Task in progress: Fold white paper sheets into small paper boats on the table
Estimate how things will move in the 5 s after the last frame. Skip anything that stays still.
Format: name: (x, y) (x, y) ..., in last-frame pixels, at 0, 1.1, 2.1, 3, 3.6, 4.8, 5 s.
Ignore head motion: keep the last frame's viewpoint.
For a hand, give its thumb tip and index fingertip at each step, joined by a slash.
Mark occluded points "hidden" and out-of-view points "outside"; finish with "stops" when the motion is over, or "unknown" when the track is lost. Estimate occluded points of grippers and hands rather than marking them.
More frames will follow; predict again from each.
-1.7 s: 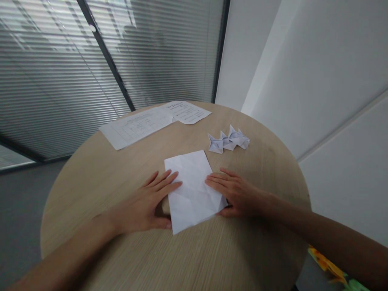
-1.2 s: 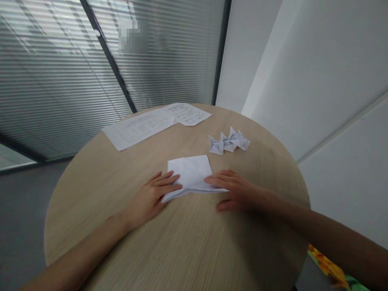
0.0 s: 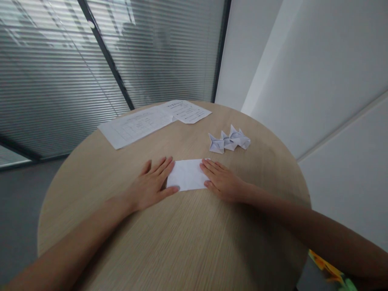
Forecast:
white paper sheet: (188, 175) (190, 173) (187, 171) (194, 175) (194, 175) (195, 169) (190, 172)
left hand: (177, 189)/(175, 163) (184, 194)/(186, 194) (168, 165)/(166, 162) (177, 183)/(179, 182) (186, 193)/(189, 173) (176, 178)/(175, 159) (176, 173)/(161, 151)
right hand: (203, 183)/(199, 168) (204, 199)/(203, 193) (215, 183)/(201, 179) (210, 182)/(207, 168) (197, 188)/(188, 173) (213, 176)/(210, 148) (215, 175)/(207, 152)

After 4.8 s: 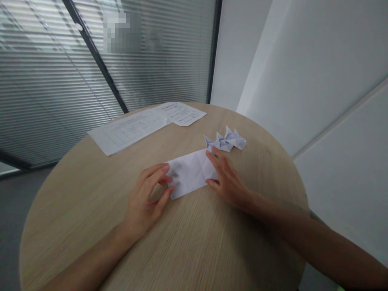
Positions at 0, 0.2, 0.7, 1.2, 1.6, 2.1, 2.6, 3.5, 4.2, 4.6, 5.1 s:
white paper sheet: (191, 173) (186, 176) (185, 175) (180, 175) (182, 176) (183, 186) (189, 184) (192, 180) (197, 180) stops
left hand: (171, 183)/(168, 165) (171, 178)/(155, 156) (180, 198)/(183, 199) (183, 197)/(186, 197) (186, 205)/(192, 199) (158, 229)/(190, 210) (173, 188)/(178, 180) (195, 204)/(190, 181) (196, 193)/(189, 179) (196, 193)/(196, 183) (187, 185)/(175, 186)
right hand: (210, 179)/(206, 151) (212, 178)/(202, 155) (207, 195)/(194, 192) (201, 184)/(208, 185) (203, 193)/(200, 193) (195, 201)/(201, 182) (194, 206)/(200, 185) (205, 179)/(209, 170) (208, 173)/(202, 167) (206, 183)/(196, 181) (214, 182)/(225, 185)

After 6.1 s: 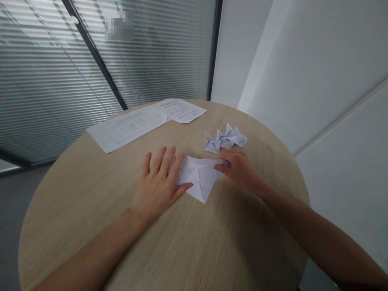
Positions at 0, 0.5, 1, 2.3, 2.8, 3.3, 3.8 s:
white paper sheet: (199, 175) (195, 174) (195, 173) (193, 171) (185, 159) (193, 155) (202, 165)
left hand: (190, 181)/(184, 155) (181, 181)/(182, 186) (185, 183)/(189, 176) (189, 183)/(186, 178) (177, 165)/(179, 164) (193, 177)/(193, 172) (188, 181)/(186, 187)
right hand: (215, 166)/(218, 168) (214, 176)/(215, 181) (212, 178)/(215, 181) (216, 171)/(211, 173) (206, 179)/(205, 179) (195, 185)/(195, 172) (207, 169)/(212, 169)

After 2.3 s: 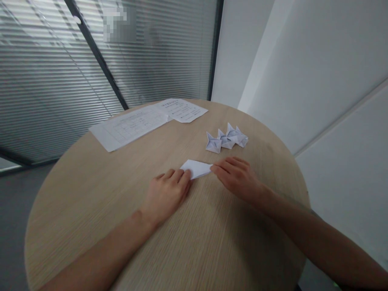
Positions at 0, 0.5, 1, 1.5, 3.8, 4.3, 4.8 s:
white paper sheet: (194, 170) (186, 158) (195, 153) (204, 164) (193, 184) (192, 183) (194, 186)
left hand: (190, 182)/(188, 177) (179, 164)/(181, 162) (195, 176)/(194, 171) (190, 180)/(188, 186) (191, 200)/(182, 193) (184, 189)/(182, 191) (178, 180)/(183, 173)
right hand: (217, 169)/(212, 172) (208, 178)/(206, 177) (196, 184)/(197, 171) (208, 168)/(214, 167) unknown

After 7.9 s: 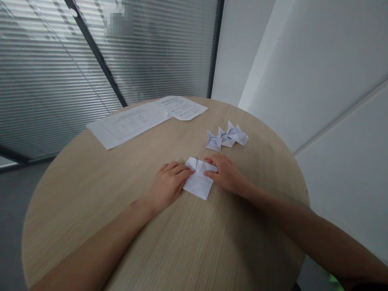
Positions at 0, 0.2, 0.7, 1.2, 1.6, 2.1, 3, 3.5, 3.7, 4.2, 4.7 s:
left hand: (187, 178)/(194, 172) (186, 174)/(185, 157) (186, 177)/(183, 182) (189, 188)/(182, 189) (203, 198)/(186, 193) (197, 190)/(197, 186) (189, 174)/(186, 172) (205, 189)/(195, 176) (198, 185)/(194, 171) (193, 185)/(200, 163) (188, 180)/(193, 176)
right hand: (206, 172)/(204, 162) (207, 172)/(204, 165) (200, 176)/(203, 173) (209, 188)/(207, 191) (206, 185)/(210, 184) (210, 189)/(203, 168) (200, 178)/(203, 173) (196, 184)/(196, 166) (196, 186)/(195, 166) (202, 178)/(199, 167) (206, 179)/(198, 174)

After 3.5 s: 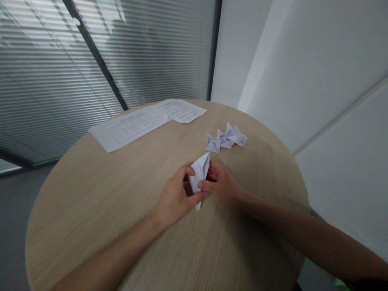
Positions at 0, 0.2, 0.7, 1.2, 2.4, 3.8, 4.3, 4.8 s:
white paper sheet: (199, 176) (197, 177) (203, 180) (198, 186) (198, 188) (197, 177) (197, 177) (199, 185)
left hand: (205, 191)/(194, 177) (198, 186)/(193, 173) (192, 186)/(199, 165) (187, 181)/(192, 178) (188, 180)/(185, 180) (189, 186)/(193, 188) (190, 182)/(192, 167) (192, 190)/(193, 191)
right hand: (195, 186)/(195, 168) (195, 188)/(194, 168) (201, 180)/(198, 169) (206, 181)/(197, 175) (204, 180)/(208, 179) (212, 176)/(206, 182) (207, 178)/(201, 164) (207, 187)/(205, 190)

